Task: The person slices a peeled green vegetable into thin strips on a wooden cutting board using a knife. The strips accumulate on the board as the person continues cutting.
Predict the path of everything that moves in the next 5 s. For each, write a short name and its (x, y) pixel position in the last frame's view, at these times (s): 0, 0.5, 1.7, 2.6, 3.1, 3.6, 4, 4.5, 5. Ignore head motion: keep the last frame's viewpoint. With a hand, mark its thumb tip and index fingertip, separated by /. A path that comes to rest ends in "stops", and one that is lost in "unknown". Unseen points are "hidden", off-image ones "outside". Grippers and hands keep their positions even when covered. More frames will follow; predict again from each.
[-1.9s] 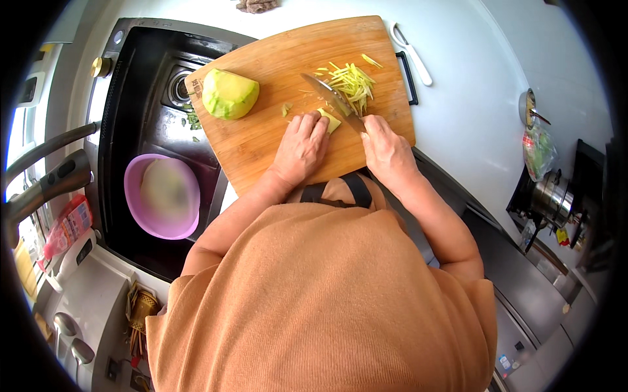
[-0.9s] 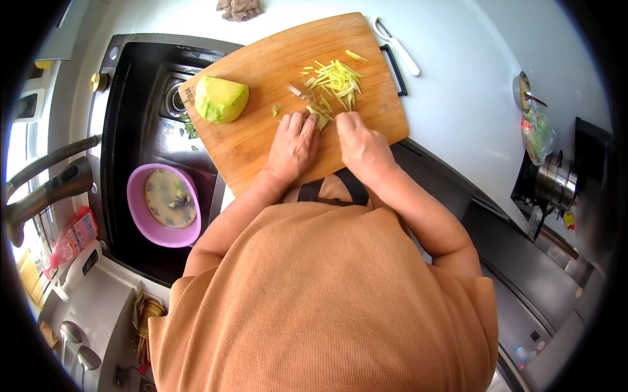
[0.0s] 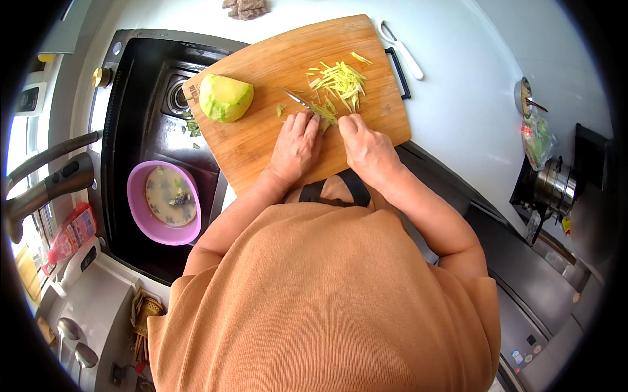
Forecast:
steel kitchen knife: (316, 111) (329, 119) (330, 119) (331, 120) (321, 104) (330, 117) (323, 114) (321, 106) (328, 119)
right hand: (351, 138)/(347, 128) (365, 147)/(359, 136) (367, 147)/(362, 138) (369, 147)/(364, 139) (352, 129)/(351, 122) (371, 145)/(366, 137) (358, 139)/(354, 131) (355, 138)/(353, 129) (364, 143)/(359, 135)

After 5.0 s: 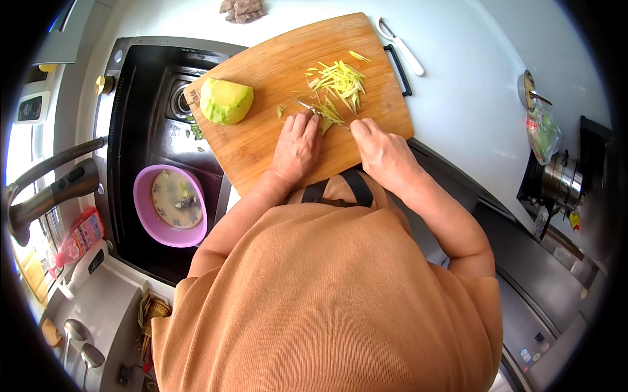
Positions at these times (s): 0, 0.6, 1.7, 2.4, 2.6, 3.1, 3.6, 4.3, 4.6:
steel kitchen knife: (329, 119) (321, 105) (316, 103) (324, 119) (321, 116) (314, 108) (328, 120) (317, 109) (324, 117)
right hand: (365, 142)/(360, 133) (356, 135)/(352, 125) (349, 134)/(344, 121) (364, 144)/(360, 136) (358, 142)/(353, 132) (344, 132)/(340, 123) (367, 147)/(360, 138) (349, 135)/(343, 122) (360, 143)/(354, 132)

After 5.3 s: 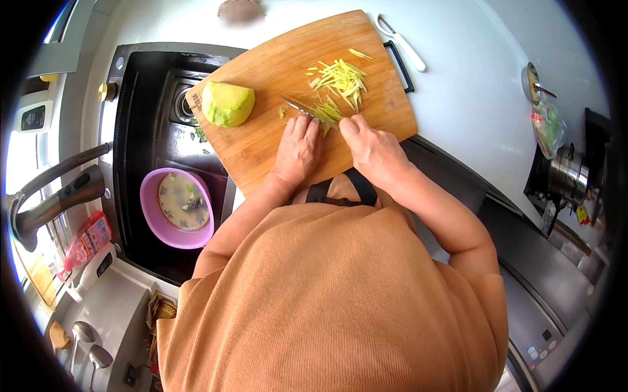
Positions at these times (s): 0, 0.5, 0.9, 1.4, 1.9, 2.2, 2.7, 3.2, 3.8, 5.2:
steel kitchen knife: (316, 116) (321, 99) (331, 120) (313, 114) (316, 110) (326, 121) (313, 112) (321, 105) (323, 120) (323, 119)
right hand: (357, 139)/(351, 130) (351, 128)/(347, 116) (369, 145)/(360, 134) (353, 136)/(346, 125) (354, 137)/(347, 125) (370, 146)/(362, 134) (351, 134)/(345, 126) (356, 135)/(352, 124) (368, 146)/(359, 133) (365, 143)/(358, 133)

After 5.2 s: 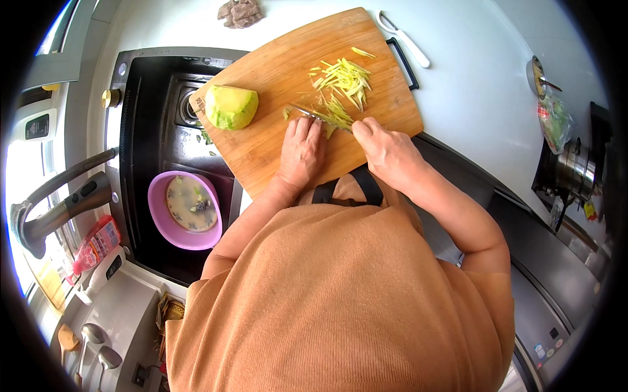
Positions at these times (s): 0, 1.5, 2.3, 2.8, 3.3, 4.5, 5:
steel kitchen knife: (328, 120) (327, 118) (326, 112) (326, 118) (318, 105) (320, 116) (319, 102)
right hand: (371, 143)/(364, 133) (368, 141)/(360, 132) (365, 139)/(359, 130) (366, 142)/(359, 132) (349, 129)/(347, 121) (362, 141)/(353, 129) (347, 129)/(347, 121)

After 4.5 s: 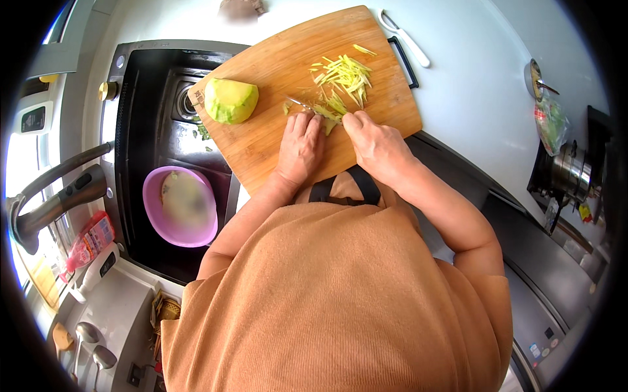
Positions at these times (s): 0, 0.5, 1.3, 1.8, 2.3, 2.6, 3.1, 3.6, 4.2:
steel kitchen knife: (320, 112) (320, 97) (321, 114) (315, 94) (325, 117) (321, 116) (314, 114) (320, 92) (320, 116)
right hand: (361, 137)/(353, 125) (347, 125)/(347, 116) (364, 142)/(356, 129) (345, 119)/(346, 109) (366, 144)/(357, 131) (362, 143)/(354, 129) (351, 140)/(345, 129) (346, 121)/(346, 111) (360, 143)/(351, 126)

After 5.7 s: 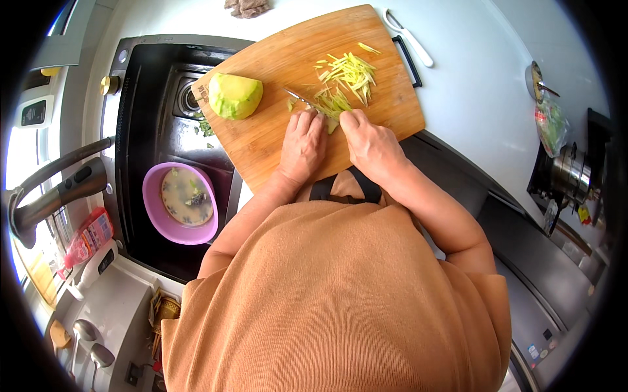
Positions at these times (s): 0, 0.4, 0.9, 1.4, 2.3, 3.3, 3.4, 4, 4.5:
steel kitchen knife: (317, 107) (328, 109) (325, 115) (322, 99) (319, 110) (316, 110) (320, 106) (329, 115) (320, 111)
right hand: (354, 136)/(349, 122) (363, 140)/(357, 125) (364, 143)/(357, 129) (352, 129)/(352, 121) (354, 138)/(350, 126) (354, 138)/(349, 126) (353, 133)/(351, 124) (371, 146)/(363, 129) (357, 141)/(352, 127)

